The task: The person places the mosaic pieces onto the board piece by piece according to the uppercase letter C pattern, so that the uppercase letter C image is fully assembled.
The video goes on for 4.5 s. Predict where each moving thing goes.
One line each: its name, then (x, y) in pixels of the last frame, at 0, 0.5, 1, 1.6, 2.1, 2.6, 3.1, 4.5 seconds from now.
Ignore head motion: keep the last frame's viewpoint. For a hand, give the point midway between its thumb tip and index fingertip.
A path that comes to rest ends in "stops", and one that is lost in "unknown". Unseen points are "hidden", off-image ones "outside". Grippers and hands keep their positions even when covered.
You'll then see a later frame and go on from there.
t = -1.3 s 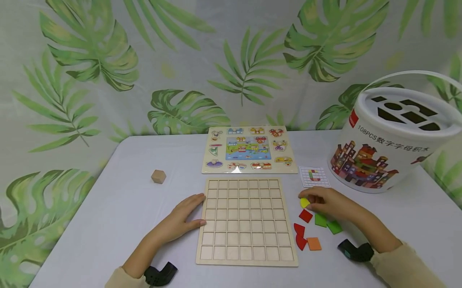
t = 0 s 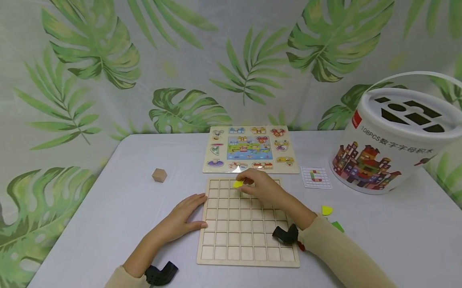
yellow quarter-circle tile: (238, 184) (235, 193) stops
red square tile: (307, 216) (307, 216) (307, 216) (307, 216) (307, 216) (306, 217) (302, 210) (246, 193)
right hand: (240, 185) (237, 191) (237, 193) (254, 183) (298, 204) (303, 215) (302, 210) (248, 192)

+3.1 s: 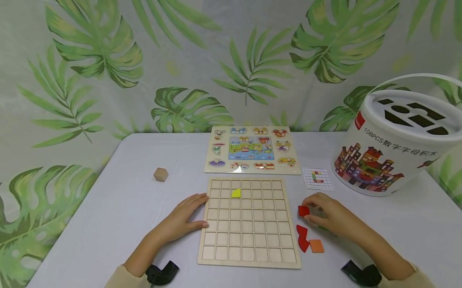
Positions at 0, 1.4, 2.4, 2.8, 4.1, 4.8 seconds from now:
red square tile: (304, 211) (247, 193) stops
yellow quarter-circle tile: (331, 211) (331, 211) (331, 211) hidden (324, 209) (287, 190)
right hand: (304, 211) (250, 192) (267, 182) (304, 191) (320, 209) (288, 191)

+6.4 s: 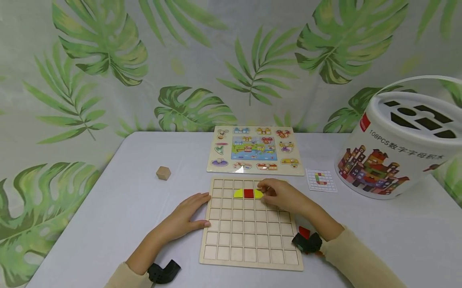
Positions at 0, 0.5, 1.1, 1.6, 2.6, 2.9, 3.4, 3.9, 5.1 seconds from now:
green square tile: (325, 227) (325, 227) (325, 227) (322, 229) (255, 192) (242, 195) (241, 203) stops
right hand: (262, 192) (290, 193) (317, 219) (320, 228) (257, 193) (244, 196) (242, 202) (242, 203) (323, 218)

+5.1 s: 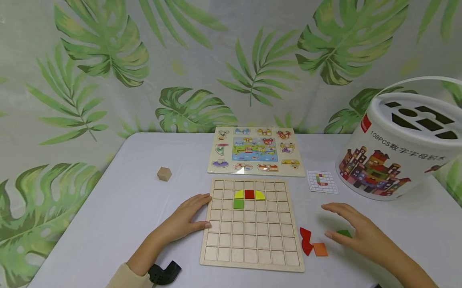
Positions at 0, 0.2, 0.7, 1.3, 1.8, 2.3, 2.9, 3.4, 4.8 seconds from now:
green square tile: (344, 234) (344, 234) (348, 239) (321, 221) (277, 211) (249, 219) (240, 215) stops
right hand: (324, 219) (333, 229) (344, 238) (321, 222) (279, 212) (252, 219) (242, 215) (242, 214) (304, 230)

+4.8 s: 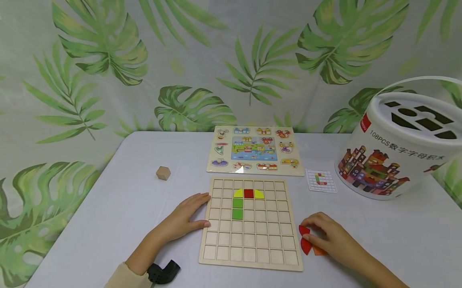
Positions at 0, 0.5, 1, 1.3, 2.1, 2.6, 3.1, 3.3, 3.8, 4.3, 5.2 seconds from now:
red quarter-circle tile: (304, 230) (305, 227) (287, 225) (267, 223) (239, 225) stops
orange square tile: (319, 251) (319, 251) (319, 251) (319, 251) (319, 251) (319, 251) (319, 251) (319, 251) (319, 251) (319, 248) (271, 227)
right hand: (303, 229) (305, 227) (288, 226) (268, 224) (240, 226) (239, 225) (242, 223) (251, 219) (298, 232) (318, 248) (273, 226)

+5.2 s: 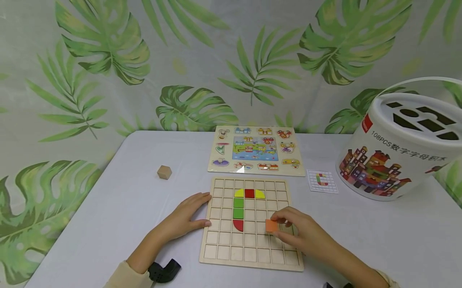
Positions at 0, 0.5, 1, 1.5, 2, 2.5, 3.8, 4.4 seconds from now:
orange square tile: (272, 226) (251, 227) stops
red quarter-circle tile: (306, 243) (306, 243) (306, 243) (306, 243) (306, 246) (311, 238) (300, 232) (267, 225)
right hand: (274, 226) (254, 225) (254, 225) (288, 222) (306, 244) (307, 236) (302, 233) (269, 227)

